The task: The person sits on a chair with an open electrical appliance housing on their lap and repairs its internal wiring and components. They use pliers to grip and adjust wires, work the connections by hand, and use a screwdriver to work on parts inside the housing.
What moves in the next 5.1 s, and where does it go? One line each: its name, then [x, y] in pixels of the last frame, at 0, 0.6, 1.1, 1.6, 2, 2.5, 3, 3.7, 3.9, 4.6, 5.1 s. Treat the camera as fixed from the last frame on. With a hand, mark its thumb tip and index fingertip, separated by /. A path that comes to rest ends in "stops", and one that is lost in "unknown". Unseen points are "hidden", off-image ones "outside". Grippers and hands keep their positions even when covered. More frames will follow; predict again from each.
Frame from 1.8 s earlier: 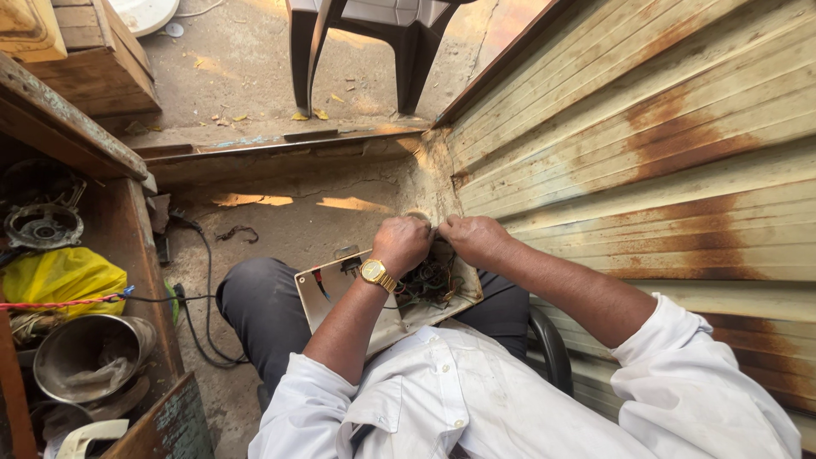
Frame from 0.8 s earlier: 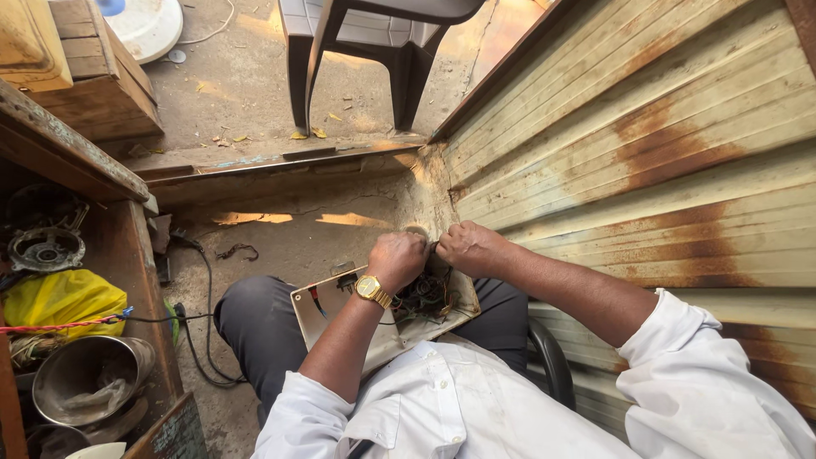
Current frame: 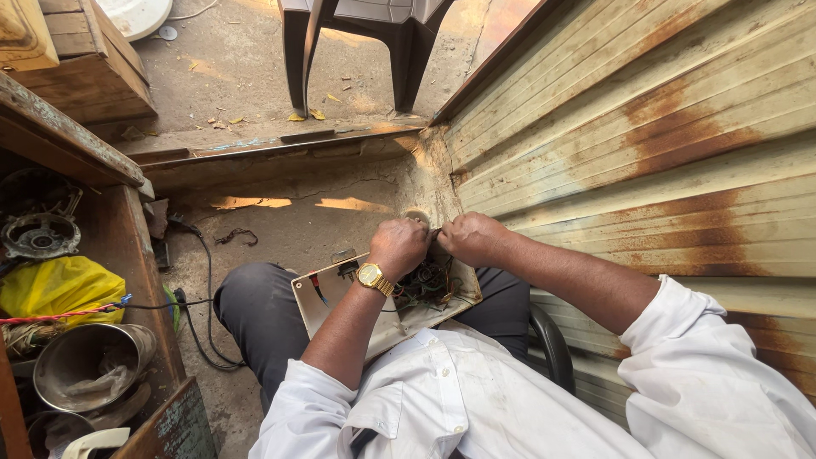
right hand: [458, 245]/[456, 238] [453, 241]/[450, 237] [454, 226]/[446, 221] [454, 241]/[453, 237] [455, 242]/[455, 237] [455, 244]/[455, 238] [456, 242]/[454, 237] [455, 242]/[452, 235] [454, 241]/[450, 236] [453, 233]/[447, 227] [455, 239]/[453, 221]

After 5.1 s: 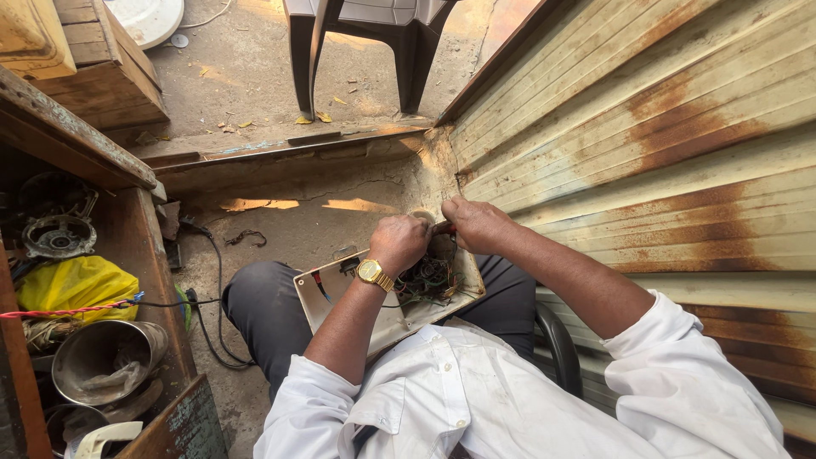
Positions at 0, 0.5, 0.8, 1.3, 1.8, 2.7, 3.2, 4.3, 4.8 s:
left hand: [430, 228]/[416, 239] [430, 229]/[416, 239] [428, 229]/[416, 239] [430, 231]/[417, 240] [428, 231]/[418, 239] [435, 226]/[428, 226] [432, 226]/[421, 233] [429, 230]/[417, 236] [428, 231]/[417, 240]

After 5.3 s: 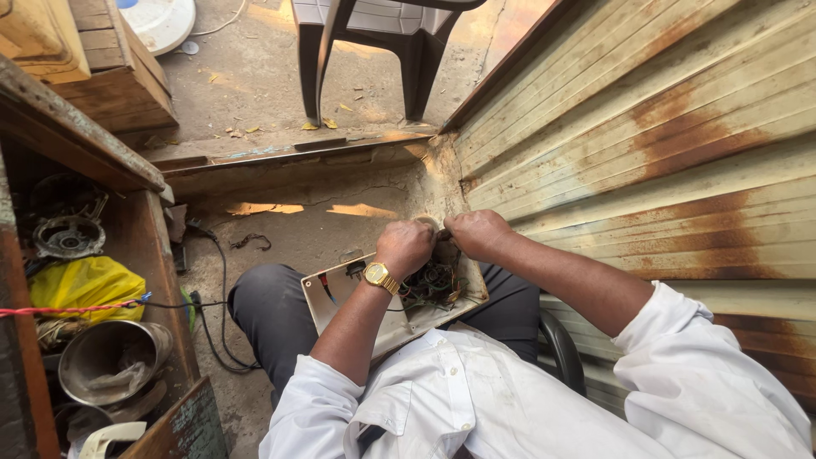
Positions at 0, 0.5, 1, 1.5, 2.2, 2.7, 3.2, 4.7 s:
cream plastic appliance housing with wiring: [403, 296] [403, 293] [403, 294] [401, 295] [401, 296] [394, 285] [385, 286] [395, 296]
red-handled screwdriver: [444, 231] [442, 231] [443, 230] [441, 230] [441, 231] [436, 224] [429, 216] [431, 223]
left hand: [432, 234]/[422, 244] [432, 232]/[423, 240] [432, 232]/[422, 241] [432, 232]/[421, 242] [432, 233]/[421, 243] [423, 221]/[416, 227] [413, 220]/[407, 227] [421, 231]/[410, 240]
right hand: [457, 234]/[458, 228] [451, 238]/[456, 226] [453, 234]/[458, 224] [451, 233]/[456, 224] [450, 234]/[456, 225] [448, 224]/[442, 202] [440, 217]/[437, 210] [451, 227]/[449, 224]

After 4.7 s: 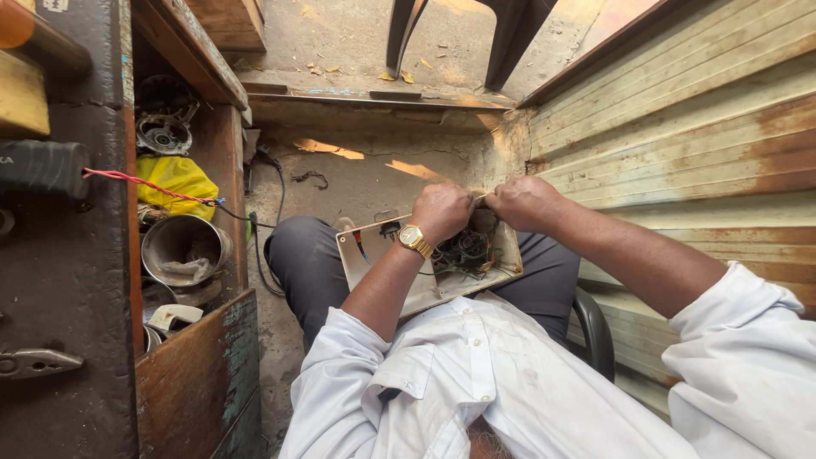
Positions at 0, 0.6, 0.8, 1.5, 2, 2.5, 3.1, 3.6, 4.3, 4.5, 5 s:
cream plastic appliance housing with wiring: [433, 259] [430, 247] [427, 241] [424, 236] [417, 248] [414, 248] [414, 248] [416, 250] stops
red-handled screwdriver: [485, 196] [482, 185] [504, 196] [522, 200] [490, 199] [494, 201] [496, 202] [499, 207] [502, 210] [504, 217] [508, 207]
left hand: [474, 202]/[460, 208] [472, 189]/[461, 196] [466, 185]/[458, 193] [458, 180]/[452, 189] [461, 193]/[444, 200] [463, 197]/[447, 201] [462, 204]/[444, 201] [464, 203]/[449, 200] [466, 200]/[453, 195] [465, 207]/[452, 199] [462, 219]/[456, 202]
right hand: [503, 205]/[502, 202] [487, 199]/[495, 190] [512, 200]/[522, 201] [522, 218]/[529, 208] [489, 216]/[502, 204] [490, 217]/[499, 214] [491, 219]/[500, 215] [493, 219]/[503, 215] [495, 226]/[502, 223] [494, 223]/[505, 222] [500, 223]/[510, 220]

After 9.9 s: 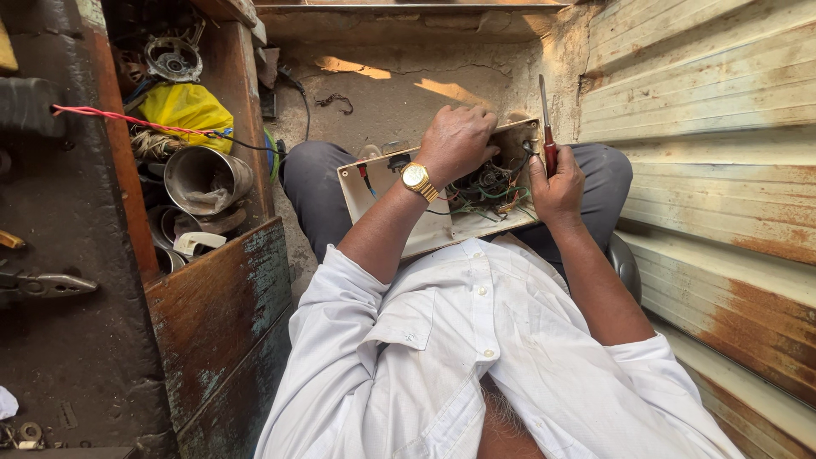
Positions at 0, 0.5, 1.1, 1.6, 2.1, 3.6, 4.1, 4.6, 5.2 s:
red-handled screwdriver: [547, 130] [548, 131] [548, 131] [552, 127] [591, 180] [520, 157] stops
left hand: [495, 153]/[484, 132] [496, 154]/[485, 131] [495, 154]/[485, 131] [496, 151]/[485, 135] [485, 143]/[487, 134] [502, 128]/[493, 135] stops
right hand: [533, 158]/[546, 156] [534, 158]/[546, 155] [533, 158]/[553, 145] [547, 153]/[566, 142] [607, 190]/[655, 179] [529, 175]/[534, 158] [528, 171]/[532, 155] stops

